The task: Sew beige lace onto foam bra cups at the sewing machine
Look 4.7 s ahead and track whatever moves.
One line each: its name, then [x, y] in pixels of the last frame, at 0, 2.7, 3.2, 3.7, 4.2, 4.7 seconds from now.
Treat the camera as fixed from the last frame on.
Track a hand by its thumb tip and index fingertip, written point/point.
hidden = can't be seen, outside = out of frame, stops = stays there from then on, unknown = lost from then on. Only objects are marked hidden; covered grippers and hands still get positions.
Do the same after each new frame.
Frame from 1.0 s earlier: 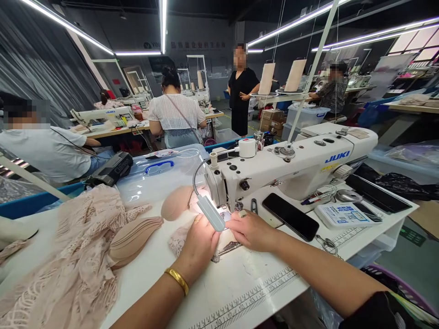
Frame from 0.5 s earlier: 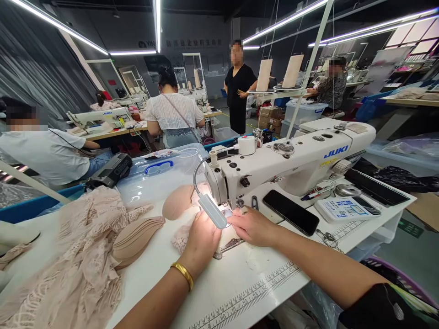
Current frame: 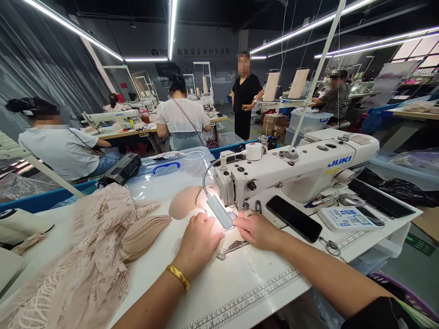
beige lace-covered bra cup: [204, 218] [209, 326] outside outside [117, 278] [117, 278]
metal thread snips: [259, 207] [259, 207] [251, 224] [218, 261] [257, 222] [259, 211]
beige lace piece: hidden hidden hidden hidden [202, 266] [223, 271]
left hand: [219, 231]/[215, 232] outside [198, 296]/[205, 265] [224, 300]/[230, 266] [152, 260]/[146, 228] [216, 291]/[219, 295]
right hand: [242, 225]/[241, 233] outside/[203, 320] [259, 225]/[257, 228] [222, 272]/[226, 270] [266, 238]/[263, 227] [230, 282]/[220, 276]

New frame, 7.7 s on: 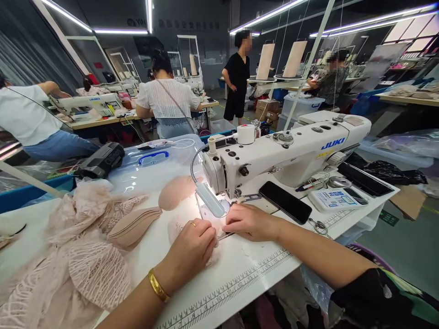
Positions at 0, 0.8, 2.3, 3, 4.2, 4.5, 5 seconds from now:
beige lace piece: [192, 230] [196, 228] [190, 215] [201, 218] [188, 267] [205, 294] [205, 288]
beige foam bra cup: [195, 228] [196, 224] [190, 213] [197, 213] [193, 267] [207, 296] [208, 289]
left hand: [214, 236]/[215, 241] [218, 232]/[214, 227] [218, 225]/[223, 222] [217, 219]/[218, 222] [187, 290]/[201, 274] [178, 263]/[198, 255] [178, 257]/[198, 253]
right hand: [232, 226]/[226, 232] [234, 225]/[224, 230] [235, 219]/[227, 223] [236, 218]/[228, 221] [207, 289]/[203, 251] [224, 306]/[222, 258] [226, 291]/[225, 255]

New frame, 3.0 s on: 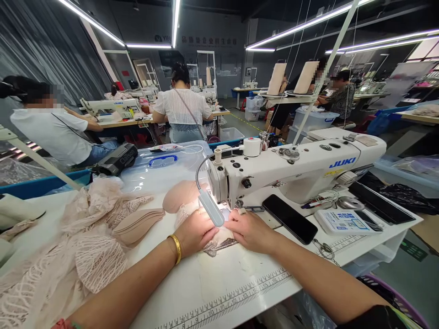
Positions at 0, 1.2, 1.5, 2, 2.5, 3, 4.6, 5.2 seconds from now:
beige lace piece: [202, 224] [183, 274] [197, 306] [197, 299] [205, 284] [205, 279] [231, 271] [230, 263]
beige foam bra cup: [199, 219] [188, 274] [200, 306] [201, 299] [210, 283] [209, 278] [229, 266] [229, 261]
left hand: [217, 227]/[218, 231] [180, 296]/[196, 282] [175, 268]/[195, 262] [175, 261]/[195, 260] [195, 265]/[201, 248] [195, 256]/[202, 244] [211, 264]/[205, 272] [209, 258]/[204, 265]
right hand: [237, 228]/[228, 231] [200, 299]/[200, 259] [215, 319]/[218, 269] [219, 304]/[222, 266] [228, 280]/[229, 247] [229, 277]/[230, 247] [238, 224]/[231, 233] [237, 222]/[230, 229]

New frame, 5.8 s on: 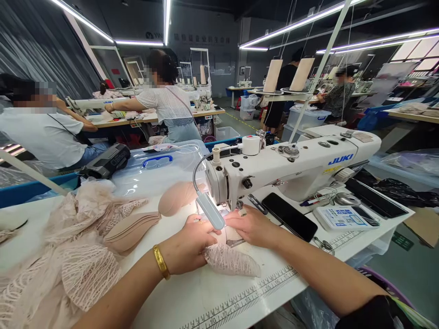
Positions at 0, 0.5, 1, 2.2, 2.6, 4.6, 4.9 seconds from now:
beige lace piece: [228, 257] [227, 252] [223, 243] [226, 229] [215, 242] [224, 230] [225, 230]
beige foam bra cup: [227, 255] [226, 251] [222, 242] [224, 229] [215, 242] [224, 230] [225, 230]
left hand: [206, 252]/[201, 260] [199, 247]/[203, 254] [205, 235]/[207, 245] [215, 236]/[220, 235] [215, 262]/[228, 240] [209, 233]/[220, 234] [207, 235]/[218, 238]
right hand: [236, 223]/[227, 230] [233, 239]/[230, 247] unknown

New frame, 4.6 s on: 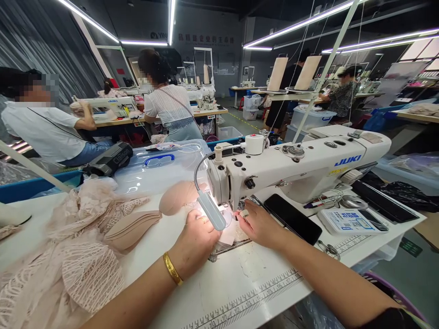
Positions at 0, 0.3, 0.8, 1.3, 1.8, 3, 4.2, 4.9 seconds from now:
beige lace piece: [225, 230] [226, 230] [207, 221] [206, 219] [196, 207] [184, 299] hidden hidden
beige foam bra cup: [225, 230] [226, 230] [207, 221] [206, 219] [196, 207] [184, 299] hidden hidden
beige lace piece: hidden hidden hidden hidden hidden hidden [171, 301] outside
left hand: [210, 233]/[221, 235] [208, 236]/[219, 239] [222, 243]/[226, 248] [215, 229]/[219, 237] [212, 224]/[213, 229] [149, 297]/[149, 286] [150, 278]/[155, 273] [178, 263]/[190, 253]
right hand: [242, 215]/[241, 221] [242, 215]/[239, 220] [242, 234]/[243, 243] [238, 228]/[235, 236] [236, 226]/[235, 232] [222, 308]/[221, 303] [229, 294]/[227, 278] outside

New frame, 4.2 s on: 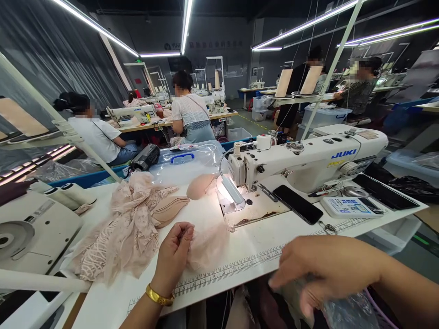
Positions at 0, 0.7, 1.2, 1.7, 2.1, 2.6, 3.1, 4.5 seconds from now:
beige lace piece: [207, 245] [215, 272] [220, 275] [216, 265] [215, 253] [221, 256] [231, 265] [199, 218]
beige foam bra cup: [201, 186] [201, 186] [201, 186] [201, 186] [204, 183] [214, 231] [224, 249] [216, 214]
left hand: [194, 228]/[194, 230] [209, 224]/[216, 220] [183, 255]/[175, 267] [208, 232]/[203, 246] [199, 189]/[200, 181] [216, 219]/[216, 222] [236, 247]/[236, 232] [232, 214]/[235, 216]
right hand: [246, 247]/[244, 238] [232, 274]/[236, 274] [239, 250]/[243, 254] [228, 230]/[233, 235] [225, 212]/[229, 219] [231, 205]/[230, 215] [236, 237]/[228, 238] [245, 212]/[240, 216]

